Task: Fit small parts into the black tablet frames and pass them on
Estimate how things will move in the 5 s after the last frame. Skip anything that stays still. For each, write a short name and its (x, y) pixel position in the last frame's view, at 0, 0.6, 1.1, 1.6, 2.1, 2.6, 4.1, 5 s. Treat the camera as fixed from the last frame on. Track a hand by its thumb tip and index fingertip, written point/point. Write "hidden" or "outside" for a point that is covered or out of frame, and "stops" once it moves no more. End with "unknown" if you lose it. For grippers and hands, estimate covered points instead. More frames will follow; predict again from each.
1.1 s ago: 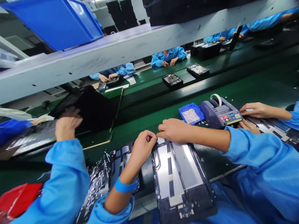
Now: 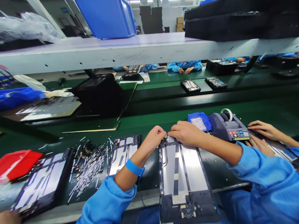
black tablet frame with silver panels: (184, 177) (184, 177) (146, 182) (116, 165) stops
left hand: (165, 135)/(163, 135) (158, 157)/(158, 146) (120, 171)/(121, 155) (105, 157)/(103, 149) (159, 138)/(164, 139) (159, 144)/(162, 143) (163, 143)/(160, 143) (163, 144)/(161, 144)
right hand: (174, 136)/(171, 136) (195, 134)/(190, 129) (177, 152)/(175, 128) (182, 136)/(178, 131) (182, 137)/(179, 132) (164, 140)/(161, 141) (177, 133)/(176, 135) (195, 120)/(195, 124)

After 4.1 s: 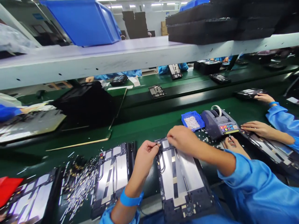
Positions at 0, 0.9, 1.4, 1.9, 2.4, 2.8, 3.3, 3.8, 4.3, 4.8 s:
left hand: (159, 146)/(156, 147) (159, 147)/(157, 148) (150, 148)/(153, 145) (152, 149)/(158, 143) (149, 148)/(157, 142) (158, 140)/(157, 143) (163, 139)/(158, 141) (161, 140)/(158, 138) (162, 142)/(161, 145) (157, 153)/(159, 155)
right hand: (172, 135)/(171, 137) (188, 120)/(188, 123) (161, 138)/(165, 143) (161, 139)/(164, 143) (164, 148)/(160, 148) (189, 129)/(184, 128) (248, 140)/(251, 144) unknown

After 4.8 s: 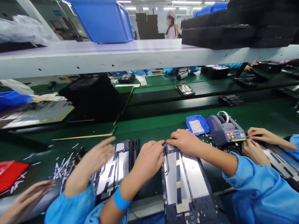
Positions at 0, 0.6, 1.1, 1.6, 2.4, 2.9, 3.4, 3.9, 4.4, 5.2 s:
black tablet frame with silver panels: (186, 184) (186, 184) (186, 184) (186, 184) (186, 184) (186, 184) (185, 185) (121, 165) (119, 169) (119, 169)
left hand: (161, 153)/(163, 156) (166, 143)/(164, 146) (166, 142)/(164, 146) (166, 142)/(164, 145) (165, 142)/(161, 141) (164, 142)/(161, 140) (167, 176)/(166, 159) (96, 189)/(101, 180) (106, 186)/(103, 179) (166, 147)/(169, 149)
right hand: (173, 143)/(167, 143) (174, 143)/(169, 142) (174, 142)/(171, 143) (174, 143)/(170, 144) (174, 143)/(172, 144) (174, 142)/(170, 142) (189, 141)/(188, 138) (130, 139)/(132, 138) (171, 130)/(166, 130) (174, 143)/(167, 144)

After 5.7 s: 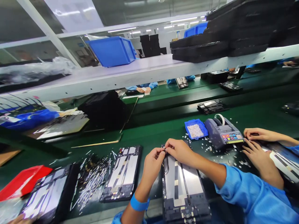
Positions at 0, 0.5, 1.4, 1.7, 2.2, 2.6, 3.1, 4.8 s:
left hand: (164, 151)/(166, 151) (165, 151)/(165, 153) (163, 149)/(162, 150) (163, 152)/(164, 152) (164, 151)/(162, 152) (157, 149)/(160, 147) (160, 152)/(164, 147) (168, 144)/(164, 143)
right hand: (167, 149)/(164, 150) (166, 150)/(164, 151) (179, 140)/(178, 142) (168, 149)/(167, 152) (189, 133)/(188, 135) (172, 141)/(174, 146) (168, 145)/(171, 148) (231, 139)/(234, 146)

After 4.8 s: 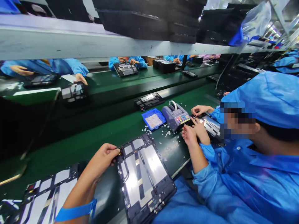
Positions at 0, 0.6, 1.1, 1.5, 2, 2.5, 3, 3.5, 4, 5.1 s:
black tablet frame with silver panels: (145, 177) (145, 177) (145, 177) (145, 177) (145, 177) (145, 177) (145, 177) (145, 177) (145, 177) outside
small piece of grey tape: (184, 126) (136, 145) hidden hidden hidden hidden hidden hidden hidden hidden
left hand: (122, 149)/(117, 149) (137, 144)/(135, 144) (110, 159)/(112, 162) (116, 161)/(118, 165) (115, 156)/(115, 161) (121, 150)/(121, 154) (121, 150)/(122, 153) (121, 150)/(117, 149) (122, 150)/(119, 150) outside
right hand: (182, 123)/(185, 128) (138, 146)/(137, 150) (129, 148)/(123, 150) (130, 150)/(127, 150) (132, 150)/(129, 150) (133, 148)/(129, 150) (132, 148)/(128, 150) (132, 148)/(128, 150) (134, 148)/(129, 149) (34, 179)/(47, 179)

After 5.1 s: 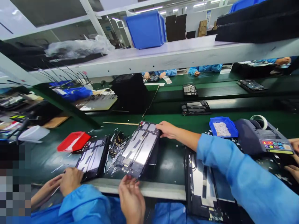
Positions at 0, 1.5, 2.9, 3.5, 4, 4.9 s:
black tablet frame with silver panels: (138, 149) (151, 150) stops
left hand: (123, 180)/(127, 175) (191, 144)/(189, 140) (193, 147)/(194, 149) (193, 146)/(194, 148) (190, 144)/(190, 147) (192, 148)/(194, 149)
right hand: (153, 127)/(157, 130) (194, 143)/(192, 143) (195, 146)/(193, 146) (196, 146)/(196, 147) (223, 130)/(222, 133) (196, 146)/(195, 149)

